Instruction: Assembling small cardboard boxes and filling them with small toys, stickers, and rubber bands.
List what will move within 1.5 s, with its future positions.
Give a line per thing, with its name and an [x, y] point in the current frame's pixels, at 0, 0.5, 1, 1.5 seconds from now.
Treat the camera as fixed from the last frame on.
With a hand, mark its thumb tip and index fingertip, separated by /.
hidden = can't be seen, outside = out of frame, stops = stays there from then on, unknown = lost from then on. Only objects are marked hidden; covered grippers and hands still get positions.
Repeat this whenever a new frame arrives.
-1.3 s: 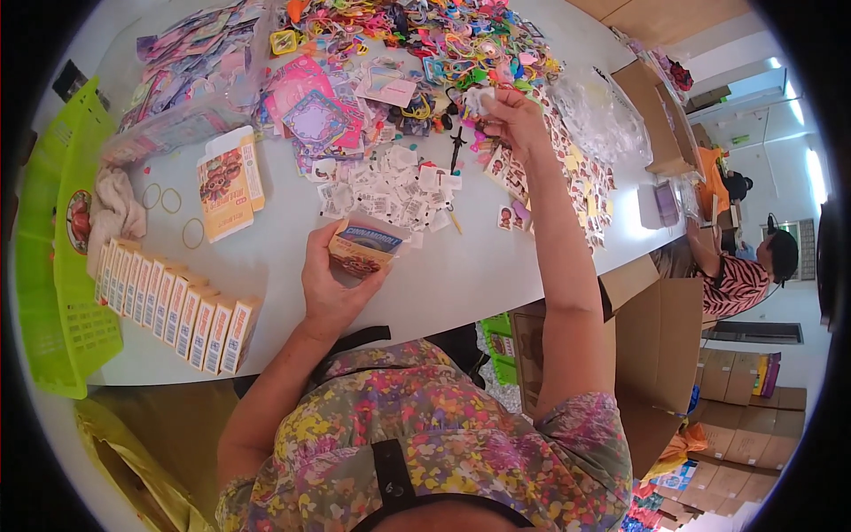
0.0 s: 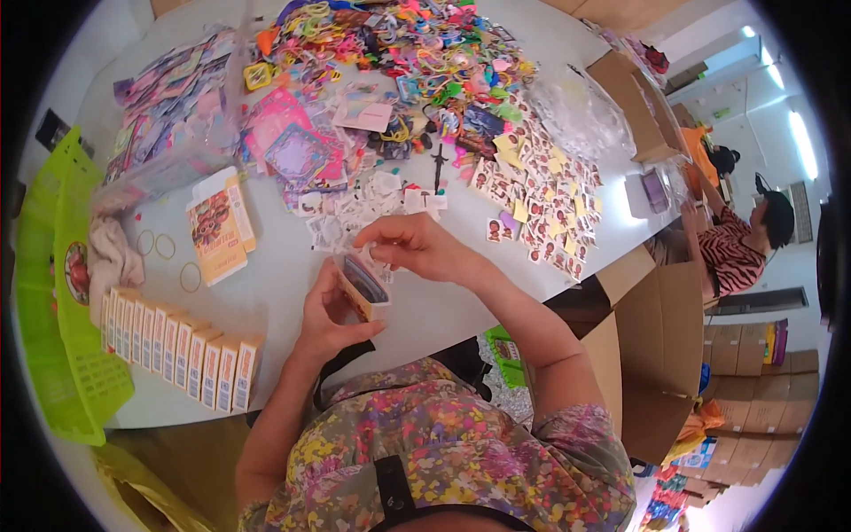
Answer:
small open orange cardboard box: [362, 287] [343, 299] [334, 285] [334, 277]
small white plastic packet: [371, 255] [378, 277] [358, 260] [376, 288]
left hand: [379, 328]/[359, 258] [353, 333]/[351, 263] [344, 313]/[340, 249] [352, 310]/[334, 249]
right hand: [373, 261]/[356, 250] [390, 273]/[388, 259] [373, 282]/[367, 251] [390, 302]/[389, 280]

